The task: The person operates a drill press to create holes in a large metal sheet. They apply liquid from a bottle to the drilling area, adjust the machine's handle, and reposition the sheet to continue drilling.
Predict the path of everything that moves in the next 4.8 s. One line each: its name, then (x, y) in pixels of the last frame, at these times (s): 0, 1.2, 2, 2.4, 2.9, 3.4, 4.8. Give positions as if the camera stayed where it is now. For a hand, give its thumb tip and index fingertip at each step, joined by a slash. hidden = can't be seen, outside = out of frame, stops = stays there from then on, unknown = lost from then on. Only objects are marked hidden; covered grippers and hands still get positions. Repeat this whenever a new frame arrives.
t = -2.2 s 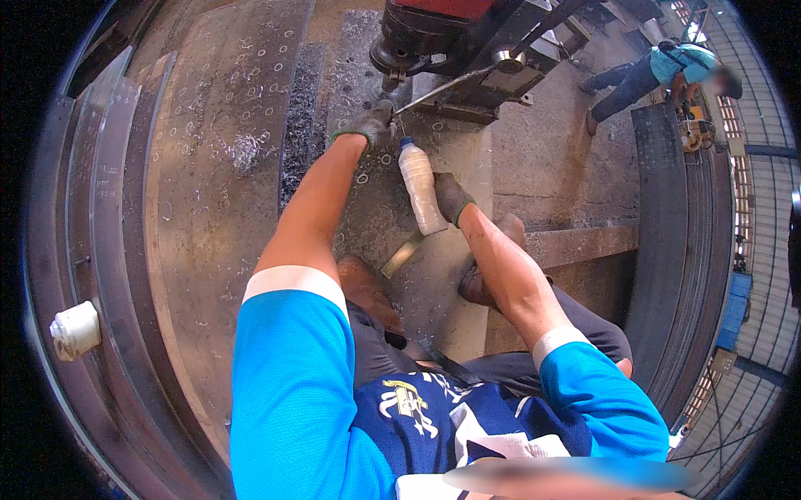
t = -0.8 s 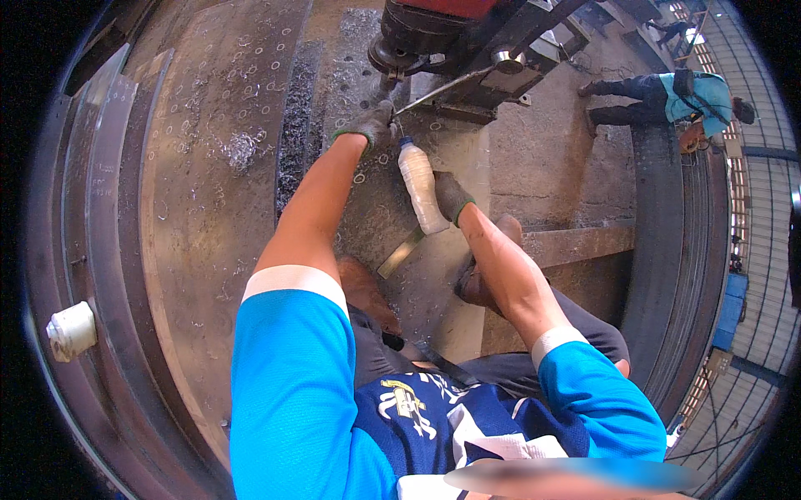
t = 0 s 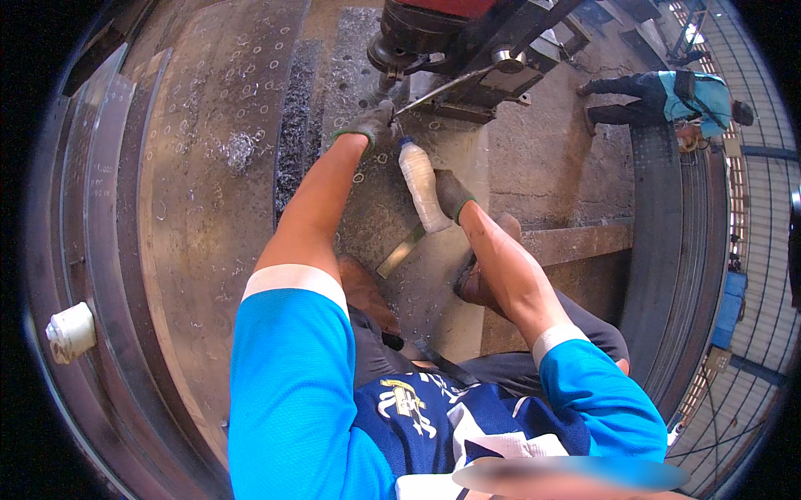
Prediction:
white plastic bottle with blue cap: (422, 186) (475, 201) (476, 246) stops
flat green metal strip: (399, 252) (399, 252) (399, 252) (399, 252) (399, 252) (399, 252) (361, 127)
spoked metal drill feed handle: (456, 81) (422, 93) (534, 115) (536, 70) (575, 76) hidden (471, 65)
left hand: (393, 128)/(387, 115) (392, 126)/(384, 119) (612, 35)/(604, 7) (636, 110)/(631, 87) (620, 126)/(612, 103) (411, 203)/(394, 189) (365, 128)/(356, 139)
right hand: (427, 181)/(423, 181) (474, 189)/(467, 183) (536, 160)/(533, 155) (574, 143)/(571, 138) (597, 147)/(592, 140) (589, 120)/(582, 108) (527, 123)/(524, 118)

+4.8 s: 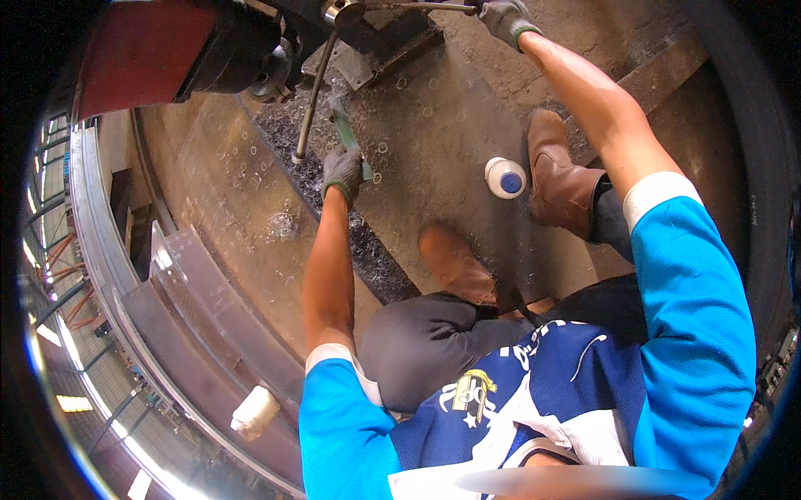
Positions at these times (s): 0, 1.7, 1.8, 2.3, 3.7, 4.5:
flat green metal strip: (349, 135) (345, 169) (358, 175) (362, 162) (320, 216) (317, 289)
spoked metal drill feed handle: (376, 10) outside outside outside outside (386, 26)
red and black drill press: (269, 44) (269, 44) (269, 44) (269, 44) (269, 44) (361, 34)
left hand: (348, 137)/(352, 147) (365, 162)/(360, 162) (384, 177)/(377, 172) (368, 172)/(367, 173) (349, 240)/(348, 238) (167, 77)/(131, 81)
right hand: (478, 7)/(472, 3) outside/(487, 3) outside/(487, 4) (491, 1)/(485, 7) (496, 4)/(488, 4) (529, 46)/(537, 34)

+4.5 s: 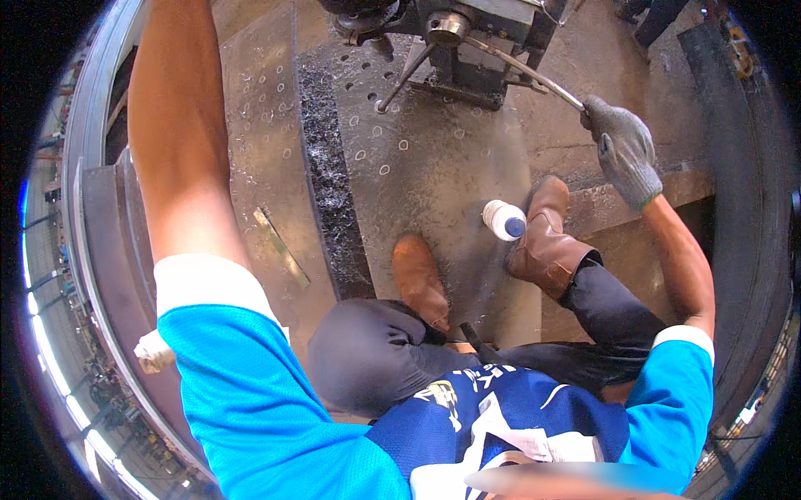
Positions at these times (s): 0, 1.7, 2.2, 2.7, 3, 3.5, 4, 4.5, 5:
spoked metal drill feed handle: (482, 46) (472, 160) (487, 206) hidden hidden hidden hidden (599, 138) (599, 138)
red and black drill press: (444, 37) (421, 78) (415, 94) (464, 117) (423, 87) (369, 57) (395, 78) (445, 105) (438, 98)
right hand: (587, 126)/(593, 118) (636, 120)/(633, 115) (642, 93)/(645, 96) (600, 52)/(593, 47) (548, 114)/(538, 115) (554, 129)/(548, 131) (585, 121)/(583, 122) (617, 124)/(618, 123) (626, 124)/(627, 124)

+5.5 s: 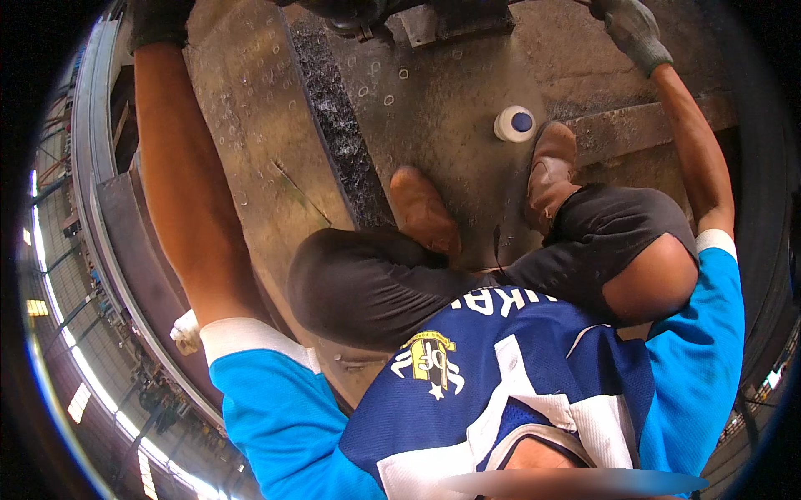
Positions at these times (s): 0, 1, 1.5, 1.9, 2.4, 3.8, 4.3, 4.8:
flat green metal strip: (302, 192) (302, 192) (302, 192) (302, 192) (302, 192) (302, 157) (301, 160) (311, 168)
red and black drill press: (407, 16) (420, 6) outside stops
right hand: (600, 16)/(600, 15) outside outside unknown

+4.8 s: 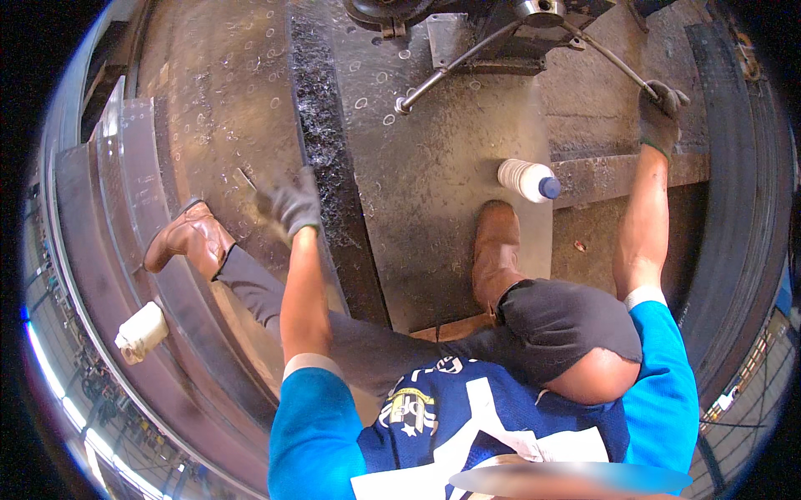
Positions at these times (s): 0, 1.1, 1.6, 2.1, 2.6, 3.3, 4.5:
white plastic bottle with blue cap: (528, 180) (528, 180) (539, 176) (448, 188) (413, 233) (419, 232) (438, 199)
spoked metal drill feed handle: (551, 19) (561, 20) (596, 9) (633, 381) (652, 73) (625, 52) (701, 111)
left hand: (305, 170)/(276, 164) (416, 151)/(400, 136) (540, 199)/(528, 141) (475, 185)/(454, 159) (432, 227)/(416, 201) (436, 218)/(422, 198) (445, 177)/(448, 162)
right hand: (681, 106)/(684, 109) (700, 100)/(703, 113) unknown

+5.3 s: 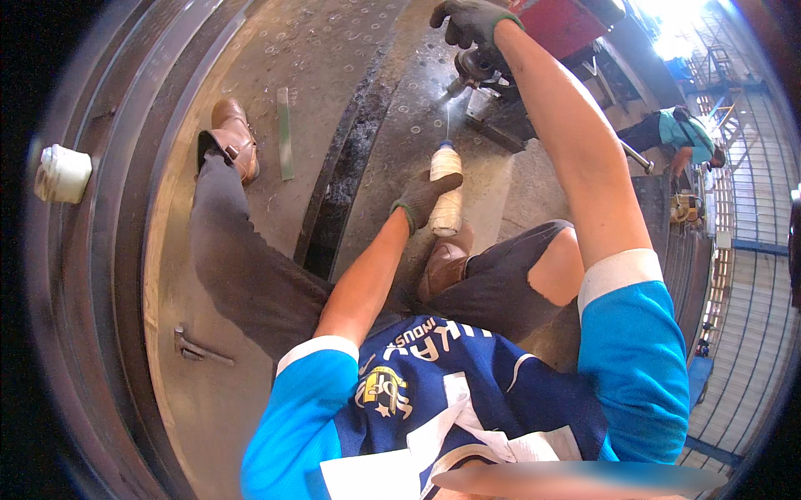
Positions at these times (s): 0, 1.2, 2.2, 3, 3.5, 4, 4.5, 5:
spoked metal drill feed handle: (633, 152) (595, 124) stops
right hand: (455, 37)/(438, 22) (442, 37)/(428, 24) (445, 38)/(427, 23) (443, 44)/(423, 29) stops

